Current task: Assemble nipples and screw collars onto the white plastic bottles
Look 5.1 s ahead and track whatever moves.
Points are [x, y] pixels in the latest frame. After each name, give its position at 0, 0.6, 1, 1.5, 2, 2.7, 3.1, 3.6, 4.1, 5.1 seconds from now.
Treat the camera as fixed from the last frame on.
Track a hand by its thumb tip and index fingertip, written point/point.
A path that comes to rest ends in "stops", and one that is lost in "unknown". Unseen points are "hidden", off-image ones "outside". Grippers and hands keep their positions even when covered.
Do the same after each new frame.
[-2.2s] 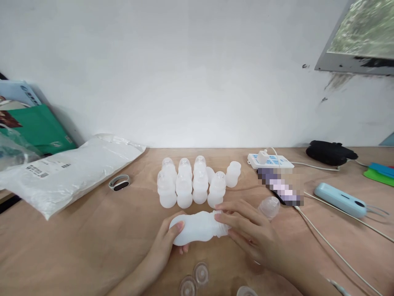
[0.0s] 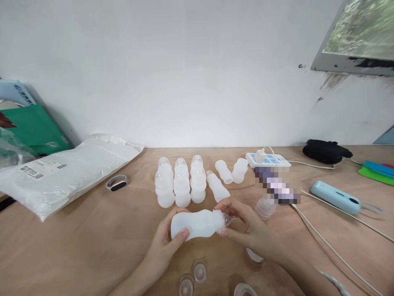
white plastic baby bottle: [195, 224] [200, 235] [203, 240] [195, 226] [195, 229] [198, 236] [195, 232] [199, 238] [198, 234] [217, 192]
screw collar with clear nipple: [222, 220] [229, 226] [232, 230] [223, 215] [222, 217] [225, 224] [221, 218] [226, 226] [224, 222] [220, 177]
clear dome bottle cap: [264, 209] [264, 209] [256, 210] [245, 212] [234, 214] [234, 220] [230, 215] [236, 222] [233, 217] [221, 170]
capped white baby bottle: [217, 187] [217, 187] [217, 187] [217, 187] [217, 187] [217, 187] [211, 192] [219, 172] [210, 172] [210, 171]
left hand: [193, 227]/[191, 221] [199, 252]/[195, 228] [199, 256]/[198, 230] [194, 235]/[188, 218] [191, 242]/[185, 220] [194, 252]/[188, 224] [193, 247]/[184, 224] [195, 254]/[188, 228] [195, 251]/[187, 227] [194, 242]/[196, 220]
right hand: [219, 227]/[217, 215] [218, 222]/[223, 224] [229, 205]/[233, 216] unknown

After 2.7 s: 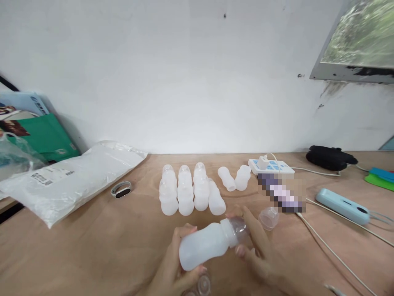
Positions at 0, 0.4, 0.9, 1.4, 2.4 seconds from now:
white plastic baby bottle: [203, 245] [199, 242] [203, 248] [203, 244] [220, 199]
screw collar with clear nipple: [230, 233] [226, 227] [230, 235] [229, 231] [224, 184]
clear dome bottle cap: [239, 229] [235, 223] [240, 231] [238, 226] [224, 177]
capped white baby bottle: [216, 199] [215, 199] [223, 179] [214, 179] [213, 178]
left hand: [199, 262]/[193, 233] [198, 256]/[189, 233] [200, 265]/[192, 236] [200, 261]/[191, 235] [198, 252]/[201, 228]
right hand: [232, 241]/[226, 220] [215, 195]/[219, 187] [222, 193]/[225, 182] [213, 186]/[214, 178] [220, 205]/[223, 199]

